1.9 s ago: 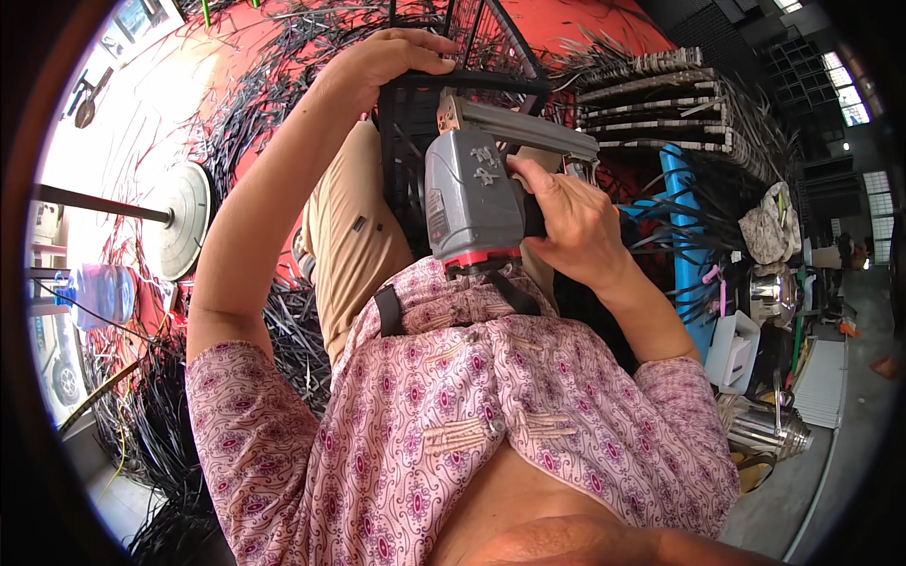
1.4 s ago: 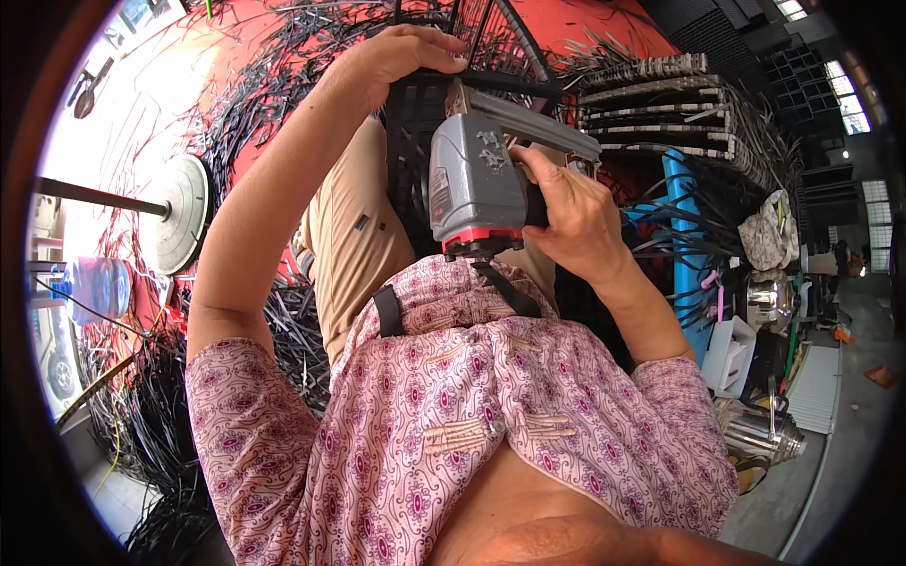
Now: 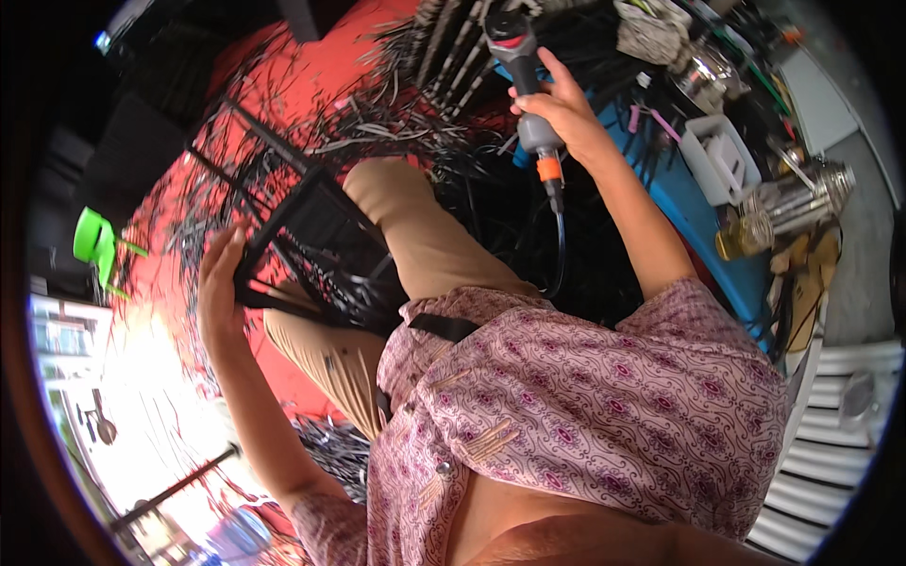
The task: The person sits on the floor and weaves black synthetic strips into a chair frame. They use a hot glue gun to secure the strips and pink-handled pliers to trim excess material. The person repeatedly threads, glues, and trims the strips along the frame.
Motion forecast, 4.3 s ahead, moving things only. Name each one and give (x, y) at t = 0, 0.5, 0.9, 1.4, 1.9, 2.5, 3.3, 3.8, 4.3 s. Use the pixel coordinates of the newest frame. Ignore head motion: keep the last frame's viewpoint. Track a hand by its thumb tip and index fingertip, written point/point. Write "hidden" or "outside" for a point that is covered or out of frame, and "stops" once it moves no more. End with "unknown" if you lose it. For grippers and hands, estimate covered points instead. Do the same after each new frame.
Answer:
gray pneumatic staple gun: (521, 71) (598, 52) (594, 60) stops
pink-handled pliers: (647, 116) (647, 116) (647, 116) (661, 126) (718, 100) (297, 233) (371, 230) (295, 225) (278, 229)
black partly woven chair frame: (304, 233) (293, 204) (295, 204) (301, 211) (282, 220) stops
left hand: (238, 233)/(246, 222) (277, 257)/(262, 227) (275, 261)/(252, 227) (264, 248)/(243, 224) (200, 282)/(184, 264) (314, 242)/(327, 204) (362, 247)/(258, 189) (376, 313)/(392, 306) (385, 308)/(398, 300)
right hand: (521, 100)/(538, 56) (570, 60)/(591, 56) (640, 99)/(650, 96) (640, 114)/(649, 118) (716, 98)/(725, 98) (365, 271)/(324, 194) (402, 335)/(330, 210) (348, 218)/(297, 162) (325, 208)/(270, 179)

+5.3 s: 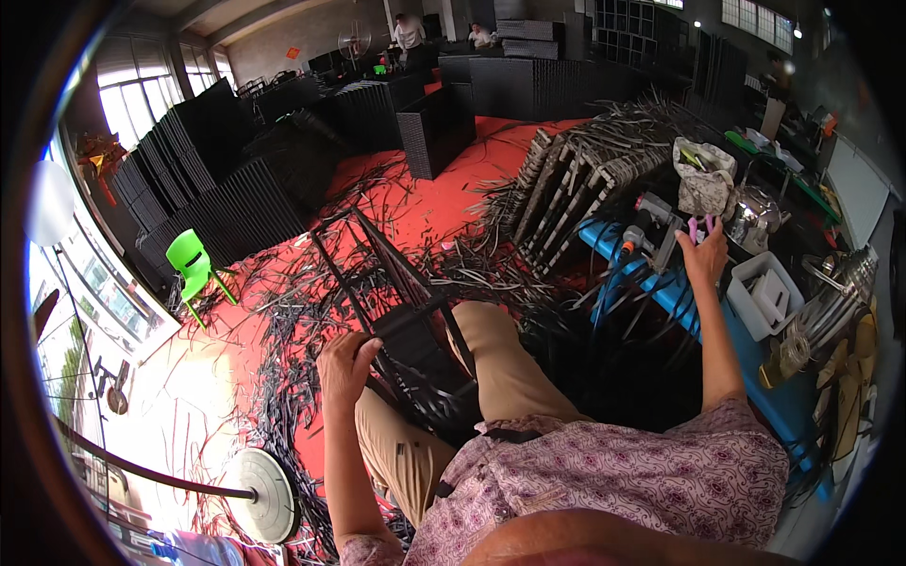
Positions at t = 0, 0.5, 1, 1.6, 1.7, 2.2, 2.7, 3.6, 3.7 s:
pink-handled pliers: (701, 226) (701, 264) stops
black partly woven chair frame: (401, 325) (419, 322) (418, 321) (411, 324) (407, 326) (404, 321) (407, 321) stops
right hand: (679, 234)/(718, 219) (712, 267)/(720, 263) (710, 263)/(719, 248) (582, 248)/(584, 224) (562, 263)/(563, 239) (497, 347)/(502, 328) (501, 359)/(506, 331) stops

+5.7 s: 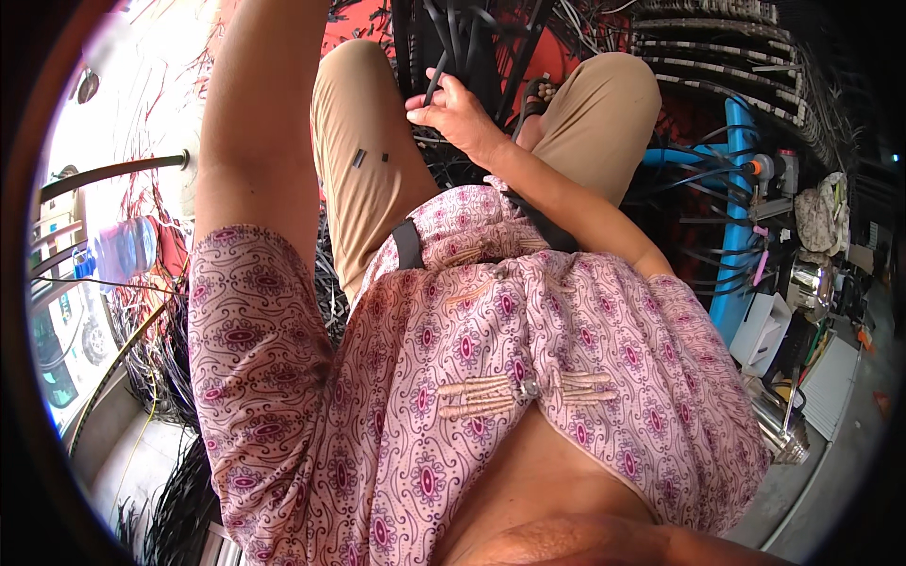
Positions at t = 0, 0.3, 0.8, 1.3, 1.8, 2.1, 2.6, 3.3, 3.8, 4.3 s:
black partly woven chair frame: hidden (465, 36) (478, 34) (479, 40) (482, 35) (478, 44) (480, 68) outside outside (476, 10)
black synthetic weaving strip: (437, 74) (499, 45) outside outside outside outside (431, 18) hidden hidden hidden
right hand: (420, 106)/(430, 72) (498, 49)/(472, 43) (521, 23)/(501, 18) outside outside outside (437, 26)/(441, 16) (474, 80)/(477, 70) (448, 91)/(460, 83) (448, 95)/(449, 100)

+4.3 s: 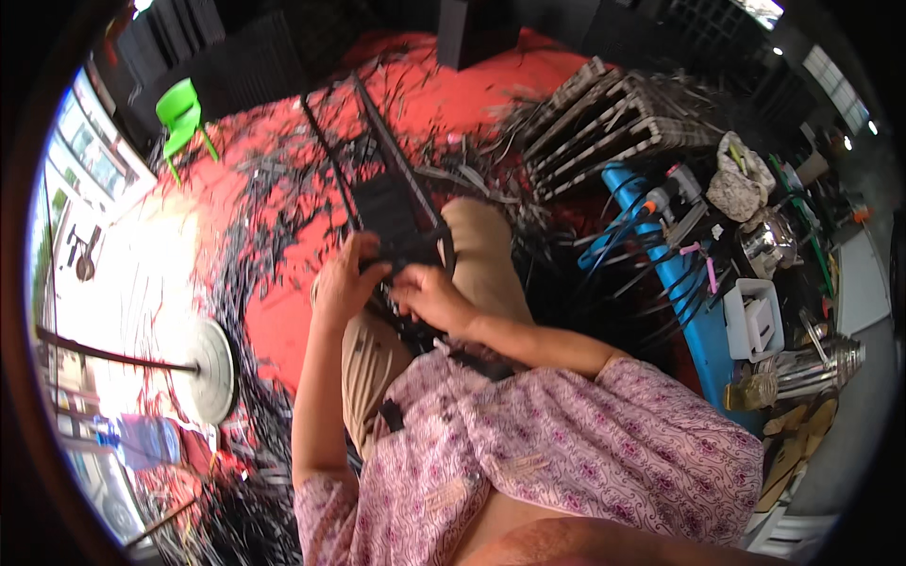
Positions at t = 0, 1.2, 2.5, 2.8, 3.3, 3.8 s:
black partly woven chair frame: (389, 219) (407, 255) (408, 246) (406, 245) (404, 247) (406, 253)
black synthetic weaving strip: hidden (378, 231) (430, 298) (419, 289) (387, 223) (385, 238)
left hand: (384, 267)/(370, 238) (399, 262)/(358, 221) (391, 250)/(395, 213) (390, 268)/(395, 212) (400, 260)/(383, 203) (401, 263)/(370, 214)
right hand: (391, 289)/(394, 293) (378, 240)/(390, 237) (412, 280)/(412, 291) (400, 266)/(404, 282) (393, 228)/(393, 216) (382, 241)/(396, 238)

